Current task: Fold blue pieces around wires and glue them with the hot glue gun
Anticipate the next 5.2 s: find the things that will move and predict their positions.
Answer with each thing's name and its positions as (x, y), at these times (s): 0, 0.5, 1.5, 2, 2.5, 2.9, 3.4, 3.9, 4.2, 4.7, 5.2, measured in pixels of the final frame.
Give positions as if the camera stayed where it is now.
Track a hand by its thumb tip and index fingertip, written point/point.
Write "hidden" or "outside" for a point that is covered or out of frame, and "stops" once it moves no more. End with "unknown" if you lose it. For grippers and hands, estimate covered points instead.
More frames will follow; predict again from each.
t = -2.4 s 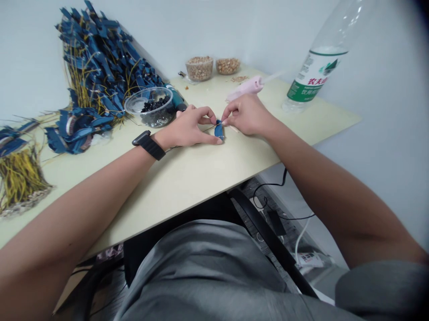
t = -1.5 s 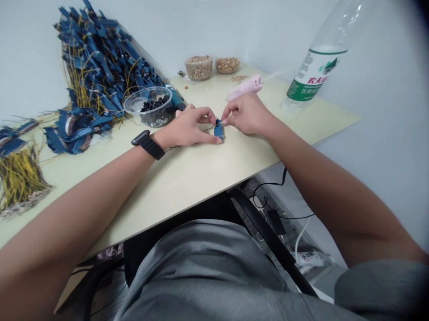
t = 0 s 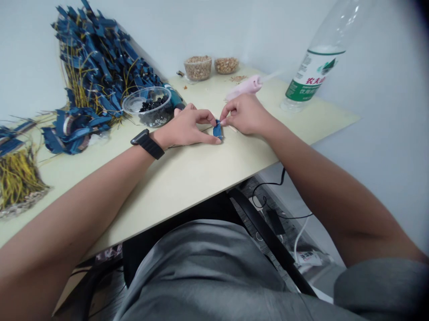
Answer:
blue piece with two wires attached: (218, 130) (217, 130) (217, 130) (217, 130) (217, 130) (218, 130) (218, 130) (218, 130) (221, 128) (225, 125) (226, 125)
left hand: (222, 145)/(213, 131) (221, 145)/(210, 127) (220, 145)/(210, 127) (221, 145)/(209, 127) (222, 145)/(210, 127) (222, 146)/(210, 127) (220, 146)/(210, 127) (222, 145)/(210, 127) (227, 143)/(212, 126) (234, 141)/(214, 123) (229, 122)/(212, 111)
right hand: (217, 124)/(218, 124) (219, 124)/(218, 124) (219, 124)/(218, 124) (220, 124)/(219, 124) (220, 124)/(219, 124) (220, 123)/(222, 124) (223, 138)/(227, 133) (227, 133)/(232, 129) (234, 129)/(242, 128) (236, 131)/(243, 130) (238, 127)/(243, 126)

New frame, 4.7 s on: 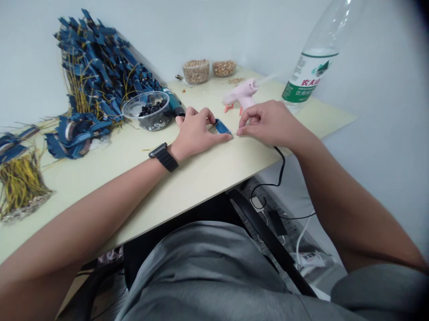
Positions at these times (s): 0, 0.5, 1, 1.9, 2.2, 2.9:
left hand: (232, 143)/(213, 126) (227, 124)/(210, 113) (123, 126)/(89, 139) (136, 160)/(131, 168) (135, 164)/(131, 170) (138, 159)/(132, 166)
right hand: (234, 133)/(241, 132) (236, 129)/(240, 128) (133, 92)/(150, 100) (128, 168)/(92, 174) (121, 173)/(74, 184) (121, 166)/(91, 171)

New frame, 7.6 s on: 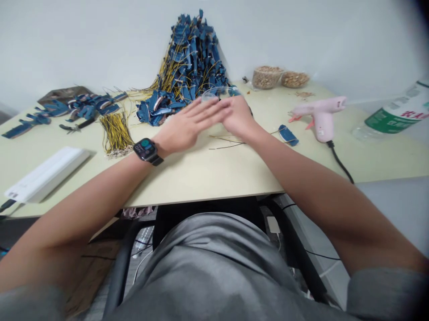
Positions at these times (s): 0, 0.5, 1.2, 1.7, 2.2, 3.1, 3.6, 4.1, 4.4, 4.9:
left hand: (208, 133)/(228, 115) (194, 130)/(189, 124) (195, 123)/(189, 128) (195, 125)/(190, 124) (194, 128)/(190, 126) (195, 128)/(190, 127) (195, 127)/(189, 126) (194, 128)/(190, 126) (196, 131)/(190, 127) (150, 111)/(153, 107)
right hand: (210, 111)/(212, 117) (209, 115)/(215, 122) (211, 119)/(221, 128) (207, 121)/(221, 130) (204, 117)/(219, 126) (207, 113)/(216, 116) (207, 112)/(216, 115) (207, 112)/(216, 116) (204, 110)/(215, 115) (203, 113)/(216, 117)

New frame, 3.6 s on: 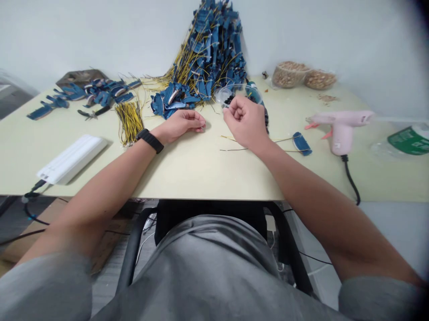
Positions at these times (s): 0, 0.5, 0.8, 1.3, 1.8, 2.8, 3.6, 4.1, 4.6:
left hand: (208, 124)/(202, 123) (207, 125)/(203, 124) (208, 129)/(203, 125) (165, 104)/(169, 101) (146, 130)/(147, 127) (171, 102)/(175, 101) (174, 97)/(176, 101) (172, 104)/(175, 105) (175, 106)/(179, 108)
right hand: (222, 111)/(232, 116) (222, 111)/(231, 117) (219, 109)/(230, 117) (218, 113)/(231, 119) (216, 116)/(230, 122) (216, 120)/(228, 125) (218, 123)/(226, 128) stops

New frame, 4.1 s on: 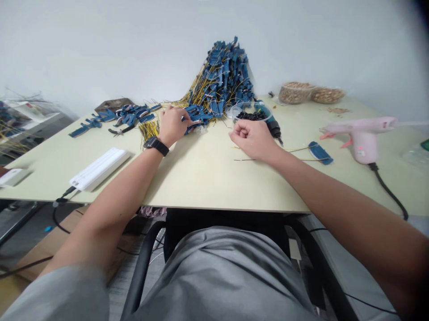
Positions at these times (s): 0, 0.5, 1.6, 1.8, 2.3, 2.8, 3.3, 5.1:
left hand: (188, 121)/(190, 122) (190, 123)/(193, 124) (214, 139)/(216, 141) (214, 139)/(215, 138) (171, 123)/(177, 121) (167, 154)/(170, 152) (166, 152)/(167, 152) unknown

